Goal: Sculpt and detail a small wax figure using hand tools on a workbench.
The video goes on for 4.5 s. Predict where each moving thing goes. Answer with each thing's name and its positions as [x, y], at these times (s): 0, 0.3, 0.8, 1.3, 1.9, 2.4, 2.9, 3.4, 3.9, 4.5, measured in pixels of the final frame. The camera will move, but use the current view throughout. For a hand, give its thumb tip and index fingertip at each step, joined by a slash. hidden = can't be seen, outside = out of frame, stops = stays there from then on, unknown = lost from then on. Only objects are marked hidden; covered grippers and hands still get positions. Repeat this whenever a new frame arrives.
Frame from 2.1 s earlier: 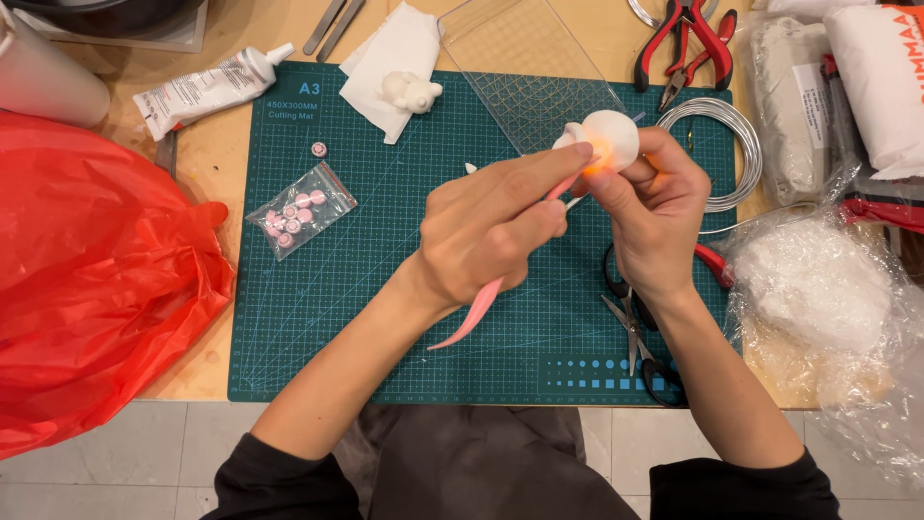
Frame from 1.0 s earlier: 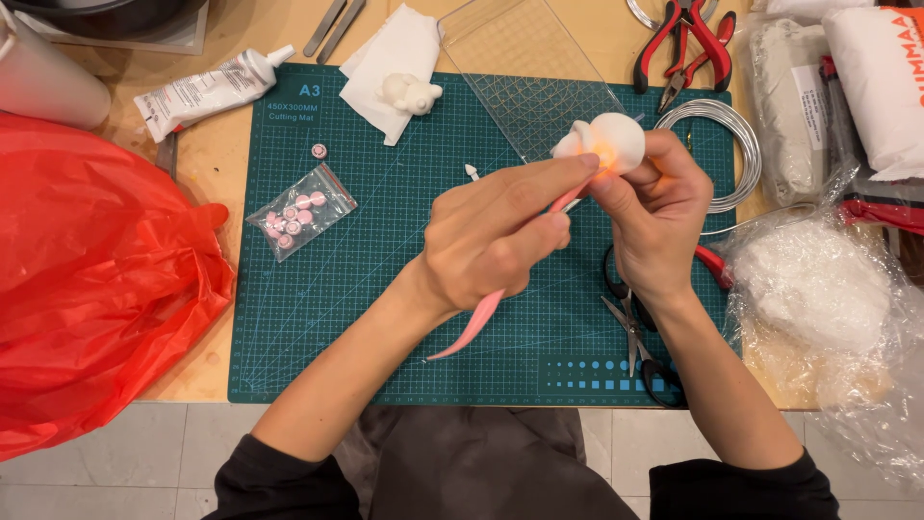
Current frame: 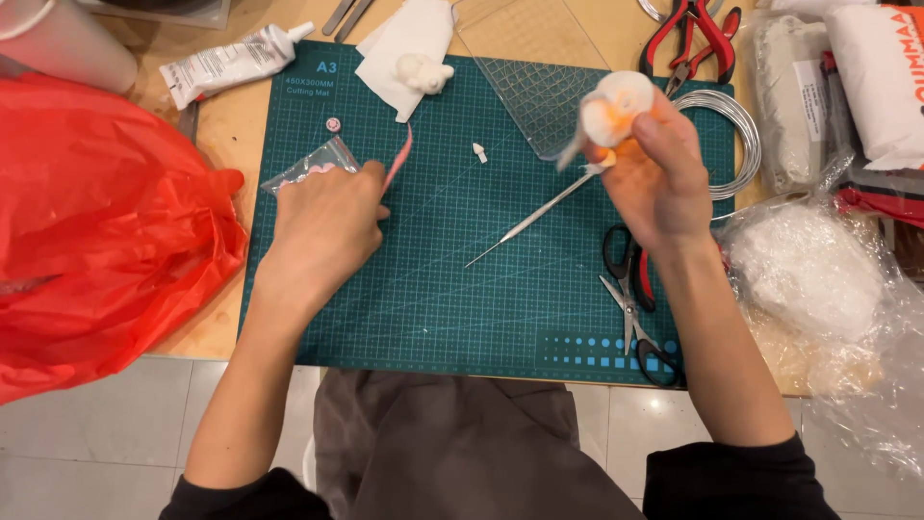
white and orange wax figure: [614, 111] [574, 152] [574, 172] [569, 184] [576, 185] [577, 190] [583, 179] stops
pink curved sculpting tool: [390, 176] [370, 204] stops
silver metal needle tool: [537, 214] [537, 214] [403, 139] [485, 60] [470, 117] [482, 112] [522, 225] [518, 273] [518, 265] [497, 290]
left hand: [377, 208]/[368, 187] [521, 231]/[496, 218] [383, 174]/[396, 142] [548, 119]/[542, 118] [558, 162]/[550, 151] [563, 164]/[554, 150] [590, 197]/[572, 174] [594, 233]/[568, 196] [585, 237]/[565, 198] [588, 256]/[549, 217]
right hand: [646, 122]/[609, 90] [584, 174]/[566, 136] [580, 205]/[577, 175] [589, 198]/[564, 168] [600, 193]/[576, 173] [597, 198]/[574, 180] [595, 194]/[574, 176] [602, 190]/[577, 176] [596, 195]/[572, 180] [604, 191]/[582, 177]

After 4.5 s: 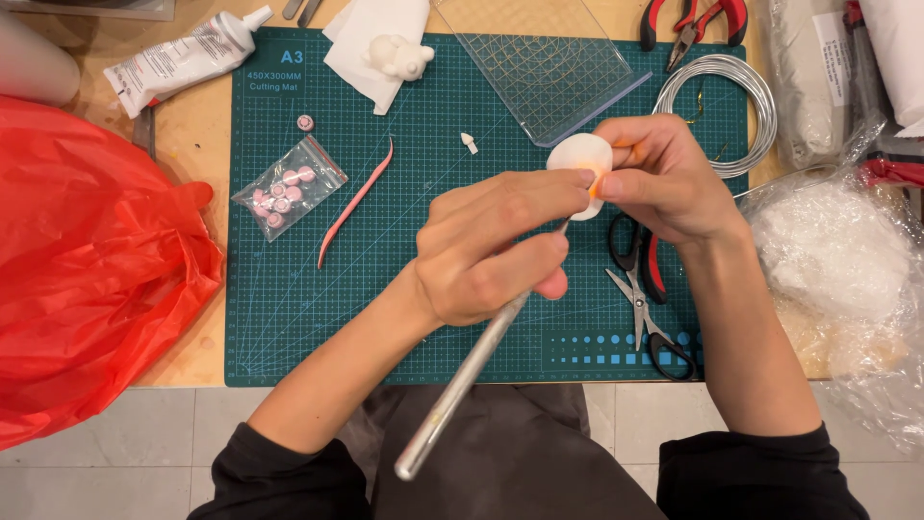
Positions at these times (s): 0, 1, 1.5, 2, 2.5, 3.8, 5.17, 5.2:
white and orange wax figure: [582, 168] [599, 137] [616, 138] stops
silver metal needle tool: [494, 332] [496, 333] [501, 320] [514, 323] [534, 319] [516, 311] [505, 312] [505, 312]
left hand: [593, 277]/[548, 239] [590, 260]/[572, 235] [575, 250]/[575, 240] [584, 251]/[567, 248] [567, 253]/[572, 255] [580, 252]/[569, 247] [565, 252]/[570, 247] [567, 248]/[570, 246]
right hand: [607, 183]/[582, 166] [618, 162]/[600, 132] [646, 164]/[620, 143] [649, 165]/[614, 140] [650, 165]/[614, 142] [654, 164]/[617, 143] [659, 151]/[618, 144] [658, 152]/[617, 144]

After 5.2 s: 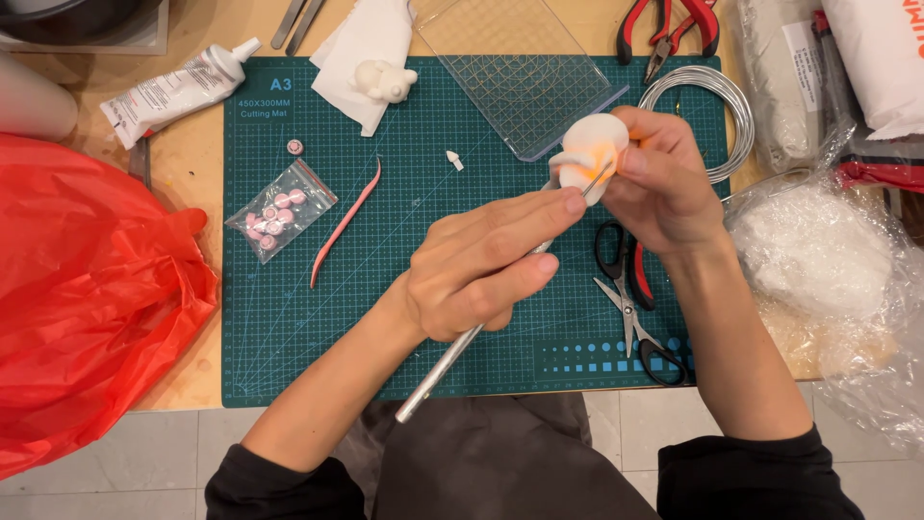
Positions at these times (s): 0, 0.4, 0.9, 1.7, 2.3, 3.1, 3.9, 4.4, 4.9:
silver metal needle tool: [487, 315] [481, 318] [481, 327] [493, 321] [509, 311] [506, 314] [489, 313] [472, 313] [471, 317]
right hand: [631, 158]/[594, 152] [627, 161]/[590, 157] [638, 163]/[598, 161] [635, 169]/[603, 156] [640, 160]/[600, 152] [641, 158]/[599, 150] [643, 155]/[615, 149] [632, 153]/[614, 146] [625, 153]/[608, 138]

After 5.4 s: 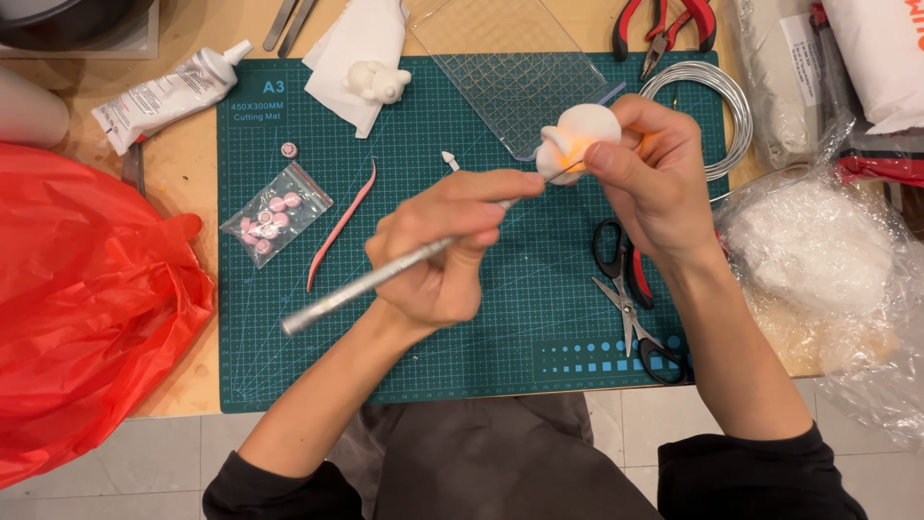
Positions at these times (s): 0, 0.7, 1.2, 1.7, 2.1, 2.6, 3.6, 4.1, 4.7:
white and orange wax figure: [579, 140] [581, 126] [582, 121] [593, 102] [614, 92] [614, 94] [568, 134] [565, 137] [555, 141]
silver metal needle tool: [413, 259] [414, 171] [427, 153] [537, 294] [573, 294] [506, 256] [422, 264] [420, 256] [421, 255]
left hand: [501, 221]/[492, 214] [456, 154]/[460, 158] [448, 141]/[462, 149] [573, 231]/[584, 224] [589, 237]/[577, 247] [572, 226]/[544, 208] [481, 255]/[474, 212] [486, 241]/[483, 201] [506, 221]/[480, 193]
right hand: [595, 152]/[589, 146] [599, 130]/[582, 118] [599, 125]/[585, 113] [635, 93]/[579, 95] [663, 83]/[605, 83] [665, 87]/[610, 90] [583, 152]/[573, 129] [571, 153]/[569, 136] [557, 157]/[556, 138]

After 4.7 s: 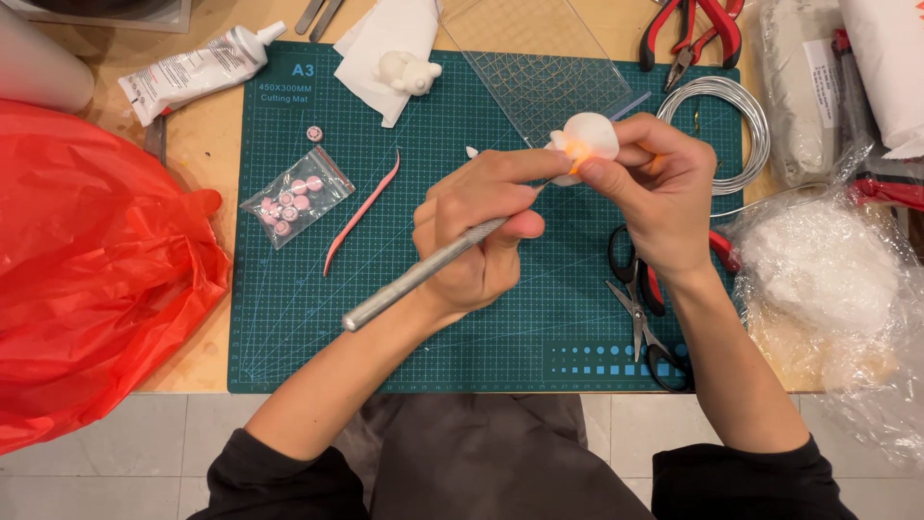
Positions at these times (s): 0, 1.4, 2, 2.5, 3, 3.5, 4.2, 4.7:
white and orange wax figure: [585, 144] [585, 154] [579, 155] [577, 155] [572, 151] [622, 103] [632, 106] [671, 92]
silver metal needle tool: [455, 248] [448, 259] [443, 191] [435, 184] [539, 222] [473, 199] [539, 231] [477, 179]
left hand: [543, 220]/[519, 190] [539, 238]/[518, 201] [531, 202]/[516, 174] [521, 193]/[514, 171] [580, 203]/[550, 188] [540, 177]/[530, 175] [588, 211]/[577, 197] [551, 182]/[551, 177]
right hand: [585, 161]/[585, 141] [593, 169]/[585, 155] [582, 171]/[580, 154] [581, 169]/[579, 154] [572, 175]/[569, 156] [668, 99]/[622, 99] [681, 104]/[625, 99] [722, 89]/[674, 92]

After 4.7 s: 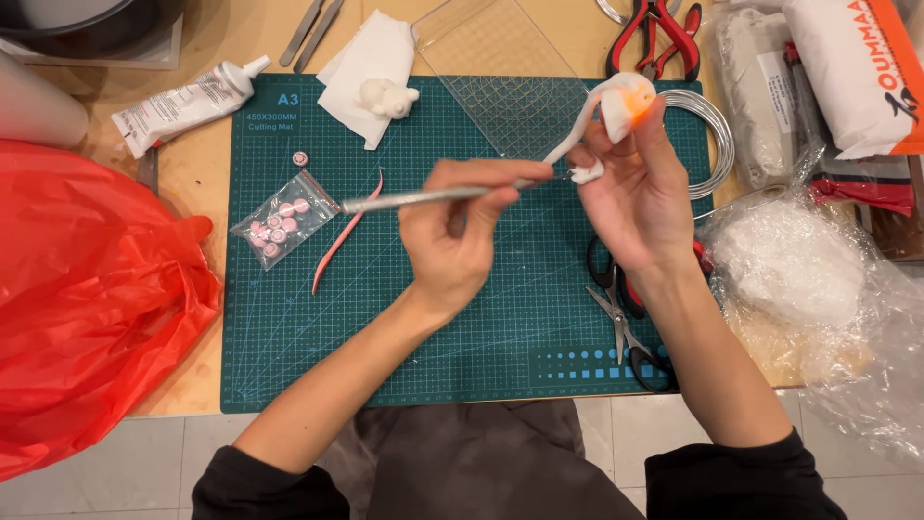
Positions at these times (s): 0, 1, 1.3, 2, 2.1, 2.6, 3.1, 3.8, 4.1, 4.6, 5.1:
white and orange wax figure: [624, 107] [559, 165] [558, 163] [553, 163] [554, 162] [554, 165] [550, 167] [559, 163] [569, 158] [580, 152] [590, 146]
silver metal needle tool: [448, 194] [409, 304] [417, 299] [432, 299] [403, 266] [406, 264] [373, 165] [386, 141] [404, 146] [415, 153] [424, 155]
left hand: [517, 194]/[516, 189] [474, 284]/[466, 237] [495, 279]/[470, 232] [516, 266]/[482, 225] [505, 254]/[479, 218] [489, 239]/[474, 203] [442, 185]/[447, 163] [414, 150]/[437, 157] [424, 146]/[444, 156] [434, 154]/[457, 160] [438, 154]/[470, 159]
right hand: [669, 102]/[627, 107] [565, 193]/[567, 176] [560, 190]/[562, 169] [551, 188]/[560, 174] [552, 188]/[558, 168] [550, 189]/[557, 170] [548, 191]/[555, 174] [560, 188]/[567, 164] [569, 185]/[577, 163] [582, 178]/[589, 161] [591, 172]/[599, 158]

